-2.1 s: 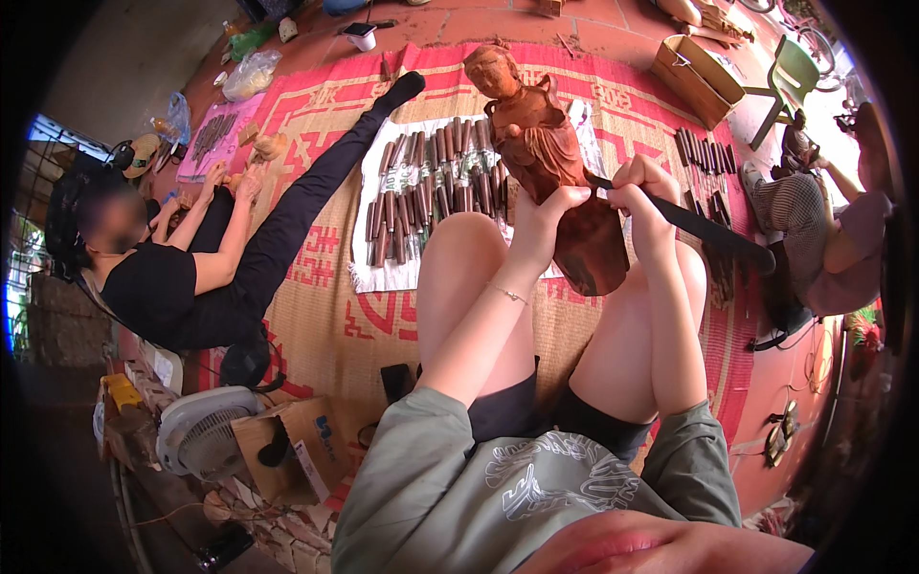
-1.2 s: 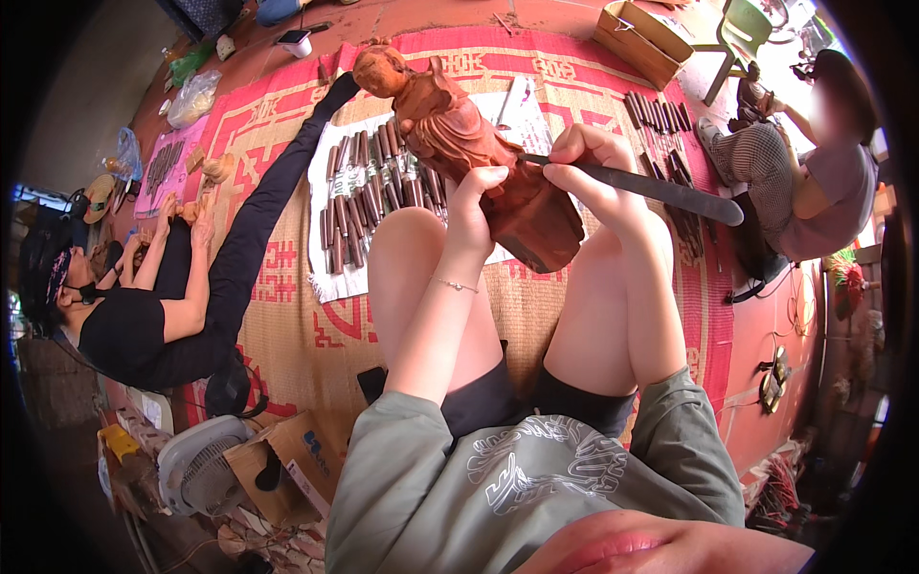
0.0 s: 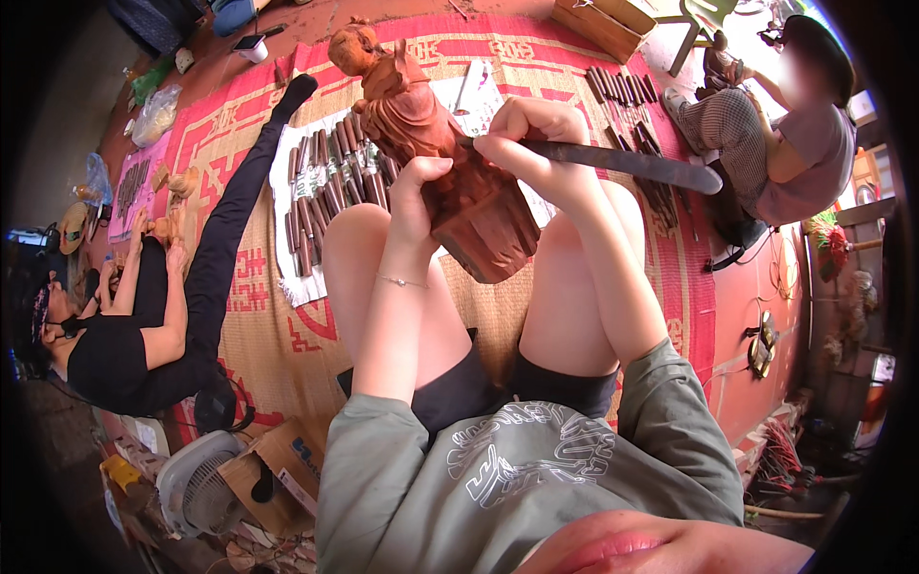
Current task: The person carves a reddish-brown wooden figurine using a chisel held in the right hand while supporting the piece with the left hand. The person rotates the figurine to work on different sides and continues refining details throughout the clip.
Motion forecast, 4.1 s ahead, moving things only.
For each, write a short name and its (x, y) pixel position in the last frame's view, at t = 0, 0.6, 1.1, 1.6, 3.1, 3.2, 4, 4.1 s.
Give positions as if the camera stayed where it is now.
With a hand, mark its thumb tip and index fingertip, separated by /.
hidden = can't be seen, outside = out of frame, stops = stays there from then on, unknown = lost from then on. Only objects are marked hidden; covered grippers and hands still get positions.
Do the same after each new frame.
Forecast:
reddish-brown wooden figurine: (434, 149) (437, 149) (437, 150) (442, 152) (441, 148) (441, 148) (453, 149) (453, 149)
long flat dark metal chisel: (589, 155) (595, 155) (606, 160) (601, 164) (598, 162) (598, 162) (608, 166) (609, 166)
left hand: (438, 157)/(474, 140) (443, 162)/(473, 147) (434, 169)/(477, 135) (409, 168)/(466, 124) (429, 169)/(479, 129) (430, 169)/(479, 129) stops
right hand: (483, 144)/(506, 154) (492, 149)/(513, 156) (495, 153)/(520, 159) (481, 136)/(503, 145) (470, 126)/(493, 149) (471, 127)/(494, 149) (484, 129)/(502, 147) (484, 133)/(503, 149)

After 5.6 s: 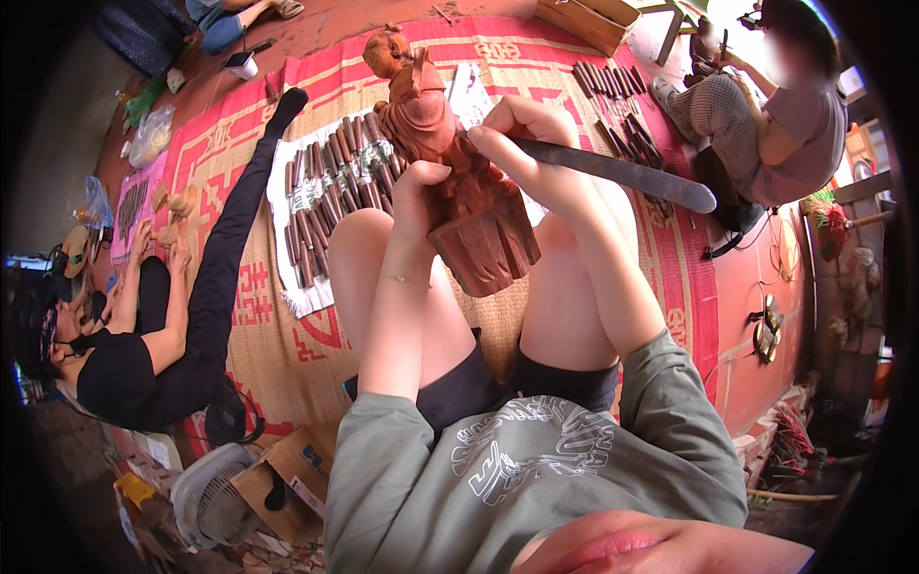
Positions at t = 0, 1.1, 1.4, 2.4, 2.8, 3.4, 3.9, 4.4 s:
reddish-brown wooden figurine: (445, 152) (438, 155) (439, 155) (428, 156) (444, 153) (417, 161) (408, 158) (410, 150)
long flat dark metal chisel: (592, 164) (595, 168) (579, 184) (582, 167) (587, 166) (583, 174) (552, 174) (569, 168)
left hand: (426, 170)/(480, 130) (423, 169)/(460, 126) (441, 165)/(478, 138) (429, 170)/(473, 147) (447, 169)/(482, 151) (393, 179)/(457, 145) (412, 166)/(436, 128) (423, 166)/(438, 138)
right hand: (472, 135)/(491, 148) (472, 154)/(495, 163) (476, 155)/(497, 157) (483, 155)/(499, 163) (494, 141)/(511, 154) (490, 169)/(493, 155) (469, 160)/(470, 152) (480, 156)/(479, 155)

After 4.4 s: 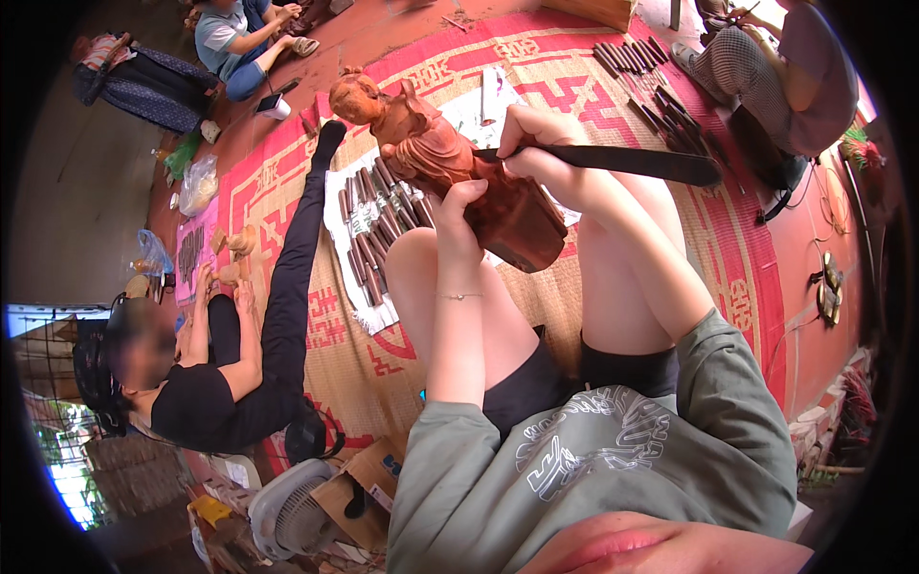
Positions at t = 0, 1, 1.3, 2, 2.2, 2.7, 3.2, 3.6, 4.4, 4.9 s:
reddish-brown wooden figurine: (449, 165) (435, 175) (434, 175) (438, 175) (437, 171) (440, 170) (443, 171) (441, 166) (424, 165) (430, 168)
long flat dark metal chisel: (597, 156) (595, 144) (590, 155) (585, 164) (578, 164) (592, 166) (580, 167) (588, 162) (602, 176) (586, 160)
left hand: (464, 178)/(473, 150) (456, 177)/(464, 142) (455, 172)/(463, 144) (456, 172)/(463, 143) (456, 170)/(466, 145) (457, 174)/(463, 151) (460, 178)/(466, 160) (465, 174)/(462, 151) (461, 173)/(438, 148) (473, 177)/(440, 144)
right hand: (512, 161)/(511, 160) (511, 154)/(514, 157) (500, 154)/(506, 157) (500, 156)/(509, 154) (494, 161)/(503, 159) (506, 157)/(508, 156) (503, 159)/(508, 158) (514, 153)/(515, 154) (520, 159)/(531, 154) (518, 158)/(514, 163)

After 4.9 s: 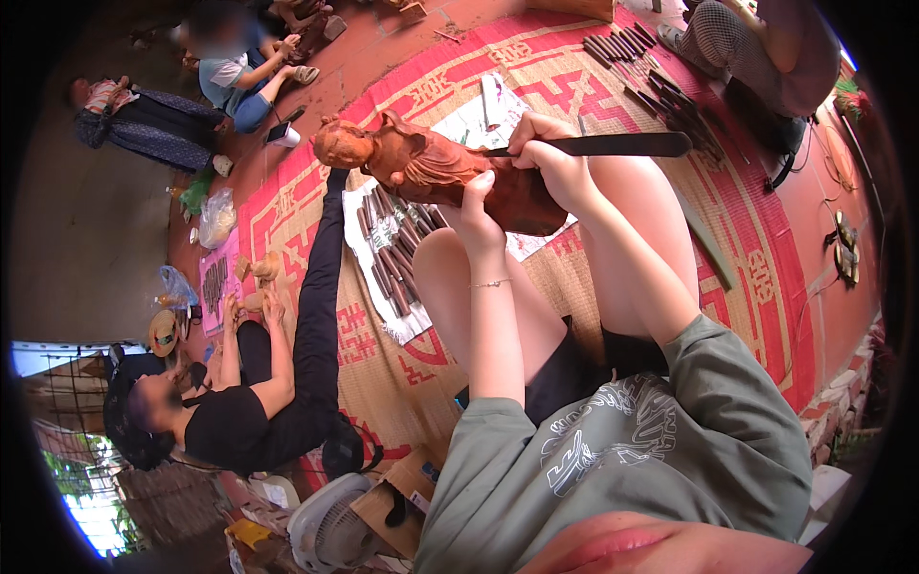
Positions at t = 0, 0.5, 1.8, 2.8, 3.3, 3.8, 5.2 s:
reddish-brown wooden figurine: (442, 171) (453, 170) (460, 176) stops
long flat dark metal chisel: (586, 145) (605, 153) (609, 150) (610, 151) (615, 157) (624, 153) (607, 165)
left hand: (484, 174)/(449, 148) (492, 174)/(466, 151) (485, 174)/(471, 154) (500, 177)/(482, 154) (509, 177)/(473, 147) (509, 179)/(472, 151) (500, 178)/(475, 151)
right hand: (522, 151)/(519, 156) (539, 152)/(536, 153) (547, 146)/(545, 149) (545, 158)/(543, 161) (555, 157)/(555, 159) (561, 154)/(561, 156) (552, 161)/(550, 162)

